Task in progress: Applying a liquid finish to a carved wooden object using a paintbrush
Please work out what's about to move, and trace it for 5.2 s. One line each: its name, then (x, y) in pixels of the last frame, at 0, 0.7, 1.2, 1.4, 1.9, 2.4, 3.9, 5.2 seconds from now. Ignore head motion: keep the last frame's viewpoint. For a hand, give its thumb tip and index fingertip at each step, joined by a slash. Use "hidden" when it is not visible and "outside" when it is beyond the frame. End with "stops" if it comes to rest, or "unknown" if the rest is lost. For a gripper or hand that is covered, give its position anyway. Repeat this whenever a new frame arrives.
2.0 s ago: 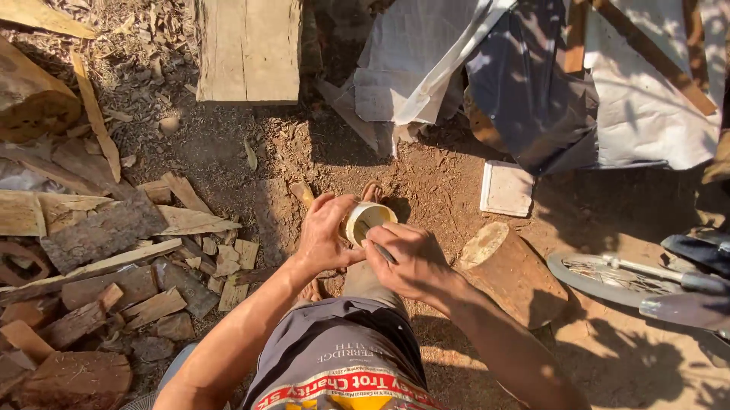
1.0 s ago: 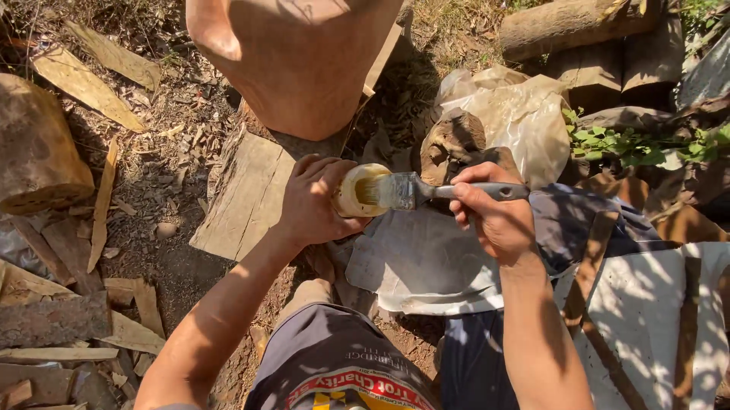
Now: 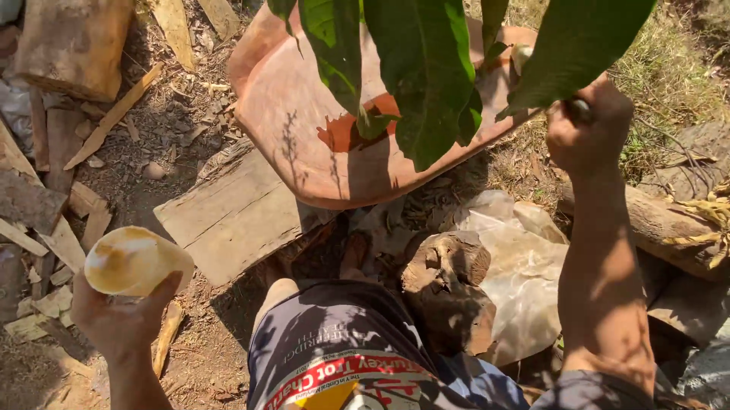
white plastic cup: (137, 262) (101, 246) (114, 244) (122, 255) (96, 278) (75, 281) (99, 284) (91, 287)
paintbrush with dark handle: (559, 93) (614, 91) (539, 69) (602, 65) (497, 48) (390, 32) (370, 96) (457, 103)
left hand: (172, 273)/(118, 260) (144, 255)/(83, 238) (71, 250)/(146, 259) (165, 261)/(111, 242) (139, 282)/(72, 274) (116, 286)/(51, 271) (132, 295)/(80, 271) (130, 301)/(62, 272)
right hand: (552, 105)/(554, 114) (607, 85)/(626, 86) (524, 71)/(522, 74) (609, 58)/(609, 58) (423, 27)/(422, 39) (416, 34)/(419, 40) (387, 100)/(399, 108) (467, 118)/(496, 120)

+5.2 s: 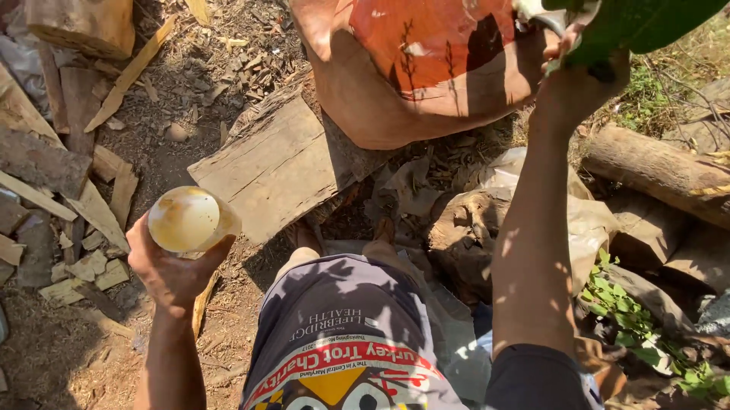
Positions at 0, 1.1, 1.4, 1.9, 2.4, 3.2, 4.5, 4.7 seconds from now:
white plastic cup: (192, 221) (300, 272) (281, 257) (282, 254) (298, 261) (299, 273) (226, 301) (221, 299)
paintbrush with dark handle: (557, 25) (583, 36) (704, 23) (666, 59) (686, 24) (549, 106) (545, 134) (454, 157)
left hand: (227, 236)/(165, 205) (327, 274)/(276, 260) (308, 263)/(260, 247) (312, 263)/(264, 248) (327, 266)/(281, 248) (326, 279)/(278, 268) (257, 305)/(205, 288) (254, 305)/(200, 290)
right hand: (567, 41)/(598, 42) (607, 35)/(606, 40) (723, 25)/(710, 37) (684, 76)/(663, 90) (696, 31)/(681, 44) (562, 122)/(581, 134) (563, 152)/(561, 157) (478, 185)/(479, 175)

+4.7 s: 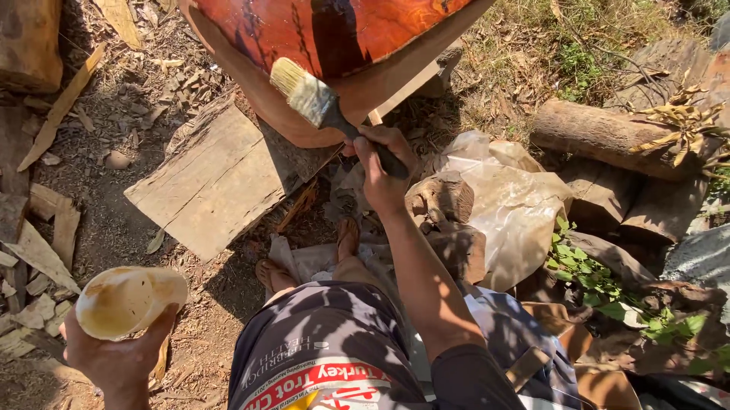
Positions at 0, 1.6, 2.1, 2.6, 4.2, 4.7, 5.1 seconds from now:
white plastic cup: (129, 302) (185, 284) (200, 269) (222, 246) (149, 346) (176, 335) (203, 325)
paintbrush with dark handle: (336, 117) (509, 54) (451, 63) (511, 16) (392, 122) (496, 77) (455, 92)
left hand: (169, 304)/(103, 294) (226, 312)/(207, 283) (224, 283)/(200, 261) (255, 258)/(252, 246) (180, 346)/(145, 339) (198, 341)/(162, 335) (225, 332)/(188, 316)
right hand: (366, 141)/(367, 133) (507, 87)/(517, 78) (455, 117)/(438, 98) (448, 118)/(445, 113) (390, 158)/(394, 151) (496, 88)/(495, 80) (454, 112)/(456, 106)

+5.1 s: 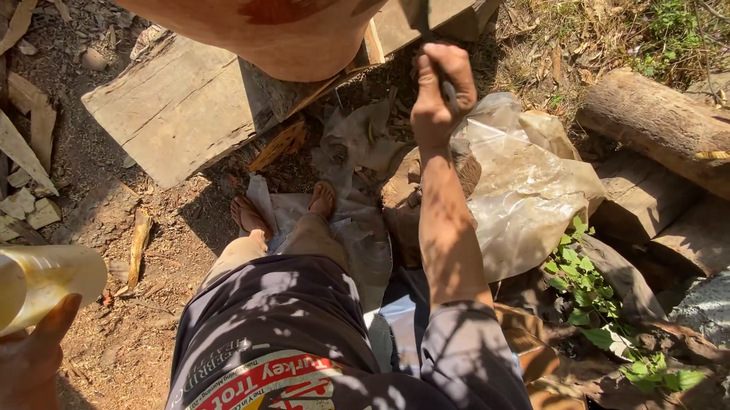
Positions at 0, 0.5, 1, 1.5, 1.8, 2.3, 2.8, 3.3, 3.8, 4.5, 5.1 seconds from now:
white plastic cup: (43, 287) (60, 280) (58, 269) (15, 246) outside outside outside (38, 101) outside outside outside
paintbrush with dark handle: (427, 34) (317, 76) (274, 108) (273, 73) (214, 91) (192, 92) outside outside outside (96, 80) (100, 107)
left hand: (73, 299)/(24, 274) (87, 290)/(24, 254) (109, 281)/(20, 266) (71, 256)/outside outside outside (30, 207)/outside (71, 135)/outside outside outside outside
right hand: (423, 66)/(423, 58) (345, 142)/(331, 112) (289, 135)/(286, 126) (299, 98)/(296, 85) (216, 141)/(207, 119) (208, 121)/(203, 112) outside (6, 158)/outside outside (109, 116)/(98, 111) (110, 159)/(98, 151)

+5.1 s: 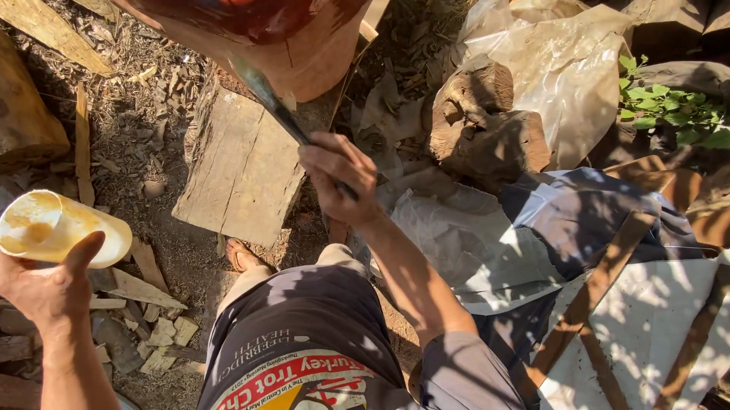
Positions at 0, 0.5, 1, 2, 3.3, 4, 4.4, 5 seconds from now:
white plastic cup: (63, 229) (66, 286) (81, 271) outside (5, 268) (6, 230) outside outside
paintbrush with dark handle: (287, 123) (379, 58) (383, 44) (334, 104) (316, 115) (289, 126) (195, 143) (148, 106)
left hand: (95, 229)/(41, 219) (72, 287)/(41, 276) (98, 279)/(77, 262) (14, 292)/outside (43, 282)/outside (37, 252)/outside outside outside
right hand: (307, 163)/(302, 157) (398, 64)/(396, 56) (407, 67)/(401, 55) (355, 120)/(357, 111) (334, 137)/(331, 131) (300, 152)/(291, 143) (176, 186)/(192, 181) (143, 131)/(160, 131)

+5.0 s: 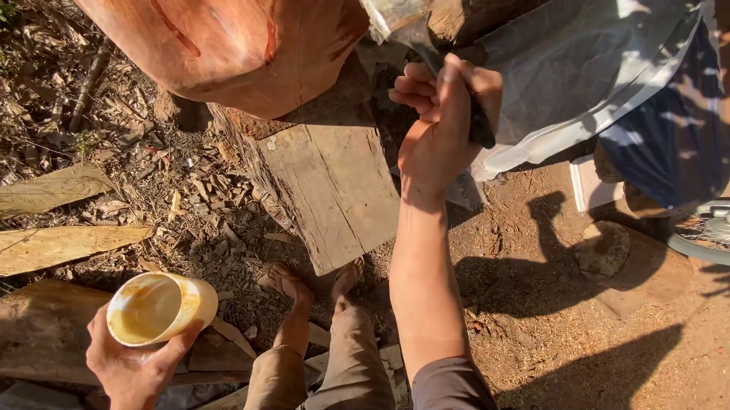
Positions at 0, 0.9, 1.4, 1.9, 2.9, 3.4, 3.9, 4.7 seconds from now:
white plastic cup: (160, 307) (192, 306) (202, 306) (198, 306) (218, 285) (360, 197) (438, 123) (329, 186)
paintbrush with dark handle: (428, 51) (391, 78) (356, 68) (312, 122) (359, 84) (457, 187) (508, 90) (382, 36)
left hand: (196, 327)/(139, 306) (223, 328)/(169, 296) (231, 329)/(181, 295) (224, 327)/(177, 294) (245, 303)/(198, 269) (378, 217)/(339, 180) (462, 137)/(418, 117) (355, 182)/(319, 196)
right hand: (453, 73)/(451, 70) (410, 124)/(408, 114) (390, 95)/(383, 98) (322, 140)/(322, 137) (378, 96)/(376, 91) (471, 206)/(470, 191) (521, 86)/(519, 84) (394, 26)/(387, 24)

